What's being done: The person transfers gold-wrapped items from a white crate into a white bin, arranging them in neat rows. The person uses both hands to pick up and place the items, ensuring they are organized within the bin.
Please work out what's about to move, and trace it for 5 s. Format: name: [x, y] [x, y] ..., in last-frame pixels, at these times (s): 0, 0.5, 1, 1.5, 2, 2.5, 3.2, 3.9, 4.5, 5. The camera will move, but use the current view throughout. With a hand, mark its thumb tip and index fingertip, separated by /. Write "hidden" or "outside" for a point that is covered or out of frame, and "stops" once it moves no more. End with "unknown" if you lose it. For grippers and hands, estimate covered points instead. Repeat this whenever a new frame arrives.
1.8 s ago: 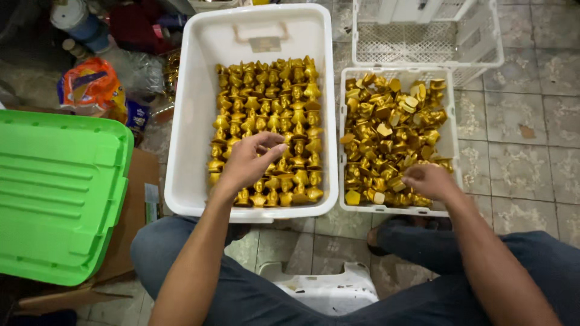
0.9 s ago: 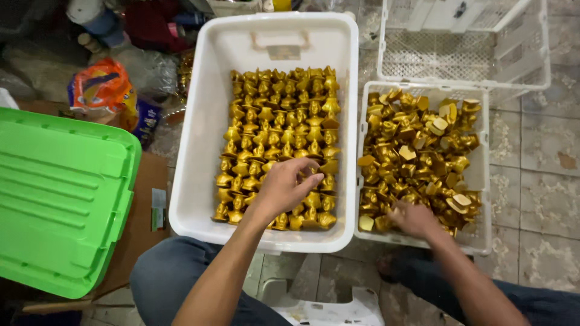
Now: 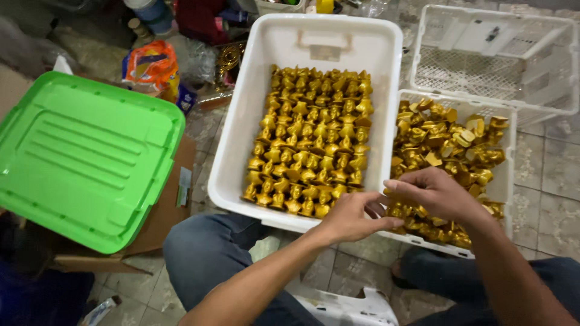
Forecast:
gold bust figurine: [390, 201] [332, 153] [331, 121] [336, 124] [336, 123] stops
gold bust figurine: hidden hidden hidden hidden hidden hidden hidden [506, 208] [495, 211] [524, 177]
left hand: [401, 222]/[392, 206] [343, 167]/[336, 167] [340, 113]/[326, 112] [346, 119]/[331, 127] [346, 119]/[329, 127] [339, 109]/[330, 123] [377, 176]/[372, 168] [370, 179]/[365, 179] [356, 177]/[352, 181] [373, 175]/[369, 177]
right hand: [387, 187]/[384, 205] [392, 178]/[384, 173] [411, 188]/[408, 172] [398, 196]/[398, 181] [397, 198]/[392, 184] [446, 176]/[446, 165] [487, 220]/[490, 218] [506, 203]/[500, 199] [495, 210]/[491, 208] [537, 168]/[534, 159]

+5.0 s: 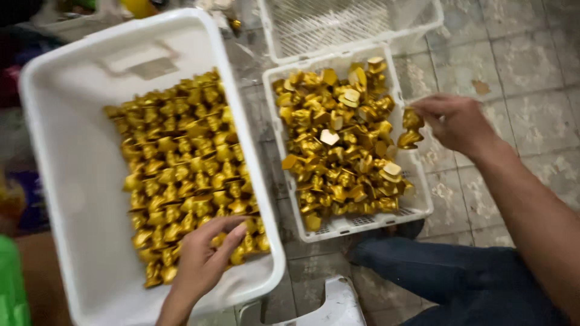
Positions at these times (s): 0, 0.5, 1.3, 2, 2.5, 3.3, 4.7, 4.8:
gold bust figurine: [411, 129] [282, 239] [214, 257] [156, 148] [191, 139] [184, 141] stops
left hand: [243, 227]/[248, 220] [257, 286]/[269, 245] [186, 273]/[196, 263] [156, 157]/[157, 149] [185, 142]/[185, 156] [196, 143]/[189, 137] [232, 121]/[219, 98] [236, 114]/[223, 93]
right hand: [418, 114]/[412, 105] [304, 210]/[293, 204] [229, 272]/[235, 238] [214, 276]/[207, 256] [237, 283]/[231, 258] [241, 278]/[237, 260] [260, 274]/[254, 257] [262, 275]/[256, 258]

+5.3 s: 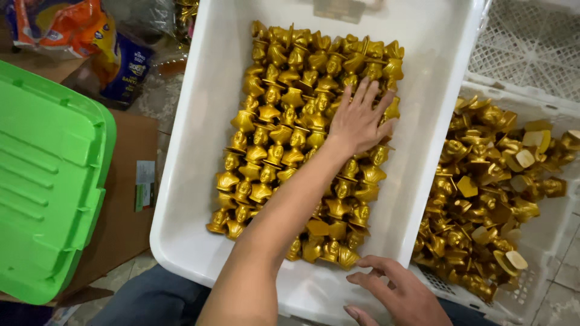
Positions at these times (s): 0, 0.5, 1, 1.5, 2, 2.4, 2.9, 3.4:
gold bust figurine: [509, 263] [509, 263] [509, 263] [509, 263] [509, 263] [499, 250] [507, 255] [572, 268]
left hand: [396, 119]/[393, 90] [325, 115]/[310, 111] [326, 110]/[316, 115] [315, 107]/[302, 106] [371, 254]/[365, 224] [382, 254]/[381, 238] [380, 241]/[379, 236] [406, 271]/[404, 266]
right hand: [351, 302]/[347, 277] [353, 300]/[349, 277] [358, 299]/[353, 274] [473, 275]/[477, 256] [557, 264]/[565, 256] [495, 258]/[513, 249] [499, 252]/[505, 259] [547, 267]/[568, 250]

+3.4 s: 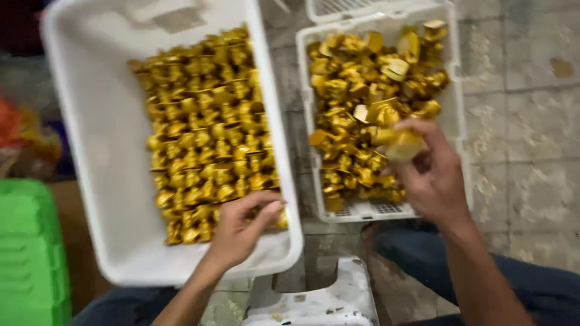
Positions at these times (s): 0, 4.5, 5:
gold bust figurine: [399, 143] [197, 122] hidden
left hand: [277, 205]/[286, 203] [198, 106]/[187, 128] [175, 140]/[185, 132]
right hand: [389, 151]/[395, 130] [297, 304]/[288, 287] [333, 222]/[327, 206]

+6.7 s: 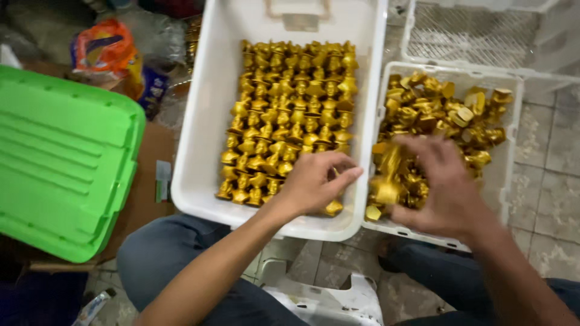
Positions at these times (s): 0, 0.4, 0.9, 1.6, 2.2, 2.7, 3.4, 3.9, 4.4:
gold bust figurine: [388, 177] [330, 198] [267, 121] [274, 98] stops
left hand: [360, 170]/[358, 171] [337, 206]/[325, 200] [278, 128]/[269, 130] [282, 100]/[274, 110] [283, 101]/[272, 106] [262, 101]/[262, 104] [352, 183]/[368, 175] [355, 197]/[365, 199] [355, 183]/[361, 187]
right hand: [390, 209]/[393, 142] [336, 228]/[338, 184] [317, 211]/[323, 160] [330, 221]/[327, 186] [331, 219]/[328, 189] [372, 197]/[370, 166] [462, 195]/[469, 185] [423, 222]/[436, 202] [418, 217]/[436, 205]

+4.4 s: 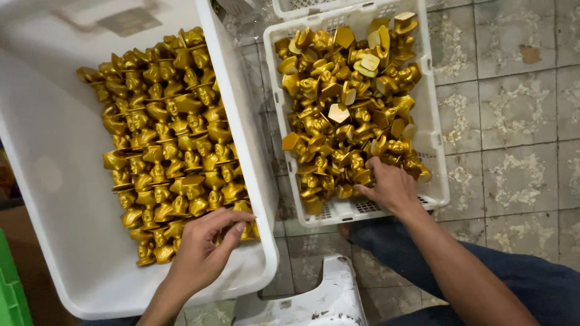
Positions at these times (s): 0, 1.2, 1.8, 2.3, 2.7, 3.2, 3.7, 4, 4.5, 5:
gold bust figurine: [366, 177] [232, 268] [172, 263] [175, 244] [165, 240] [100, 173] [123, 148] [128, 144] [124, 146] [100, 155]
left hand: [242, 223]/[255, 219] [230, 266]/[244, 263] [156, 267]/[157, 229] [148, 284]/[149, 258] [168, 284]/[169, 248] [118, 180]/[130, 201] [127, 133]/[125, 156] [140, 136]/[132, 155] [116, 143]/[118, 159] [81, 158]/[90, 164]
right hand: [356, 188]/[370, 167] [248, 286]/[239, 286] [206, 299]/[198, 243] [189, 220]/[191, 203] [152, 225]/[150, 210] [160, 202]/[166, 191] [194, 238]/[190, 218] [210, 238]/[206, 216] [223, 225]/[216, 197] [320, 142]/[319, 122]

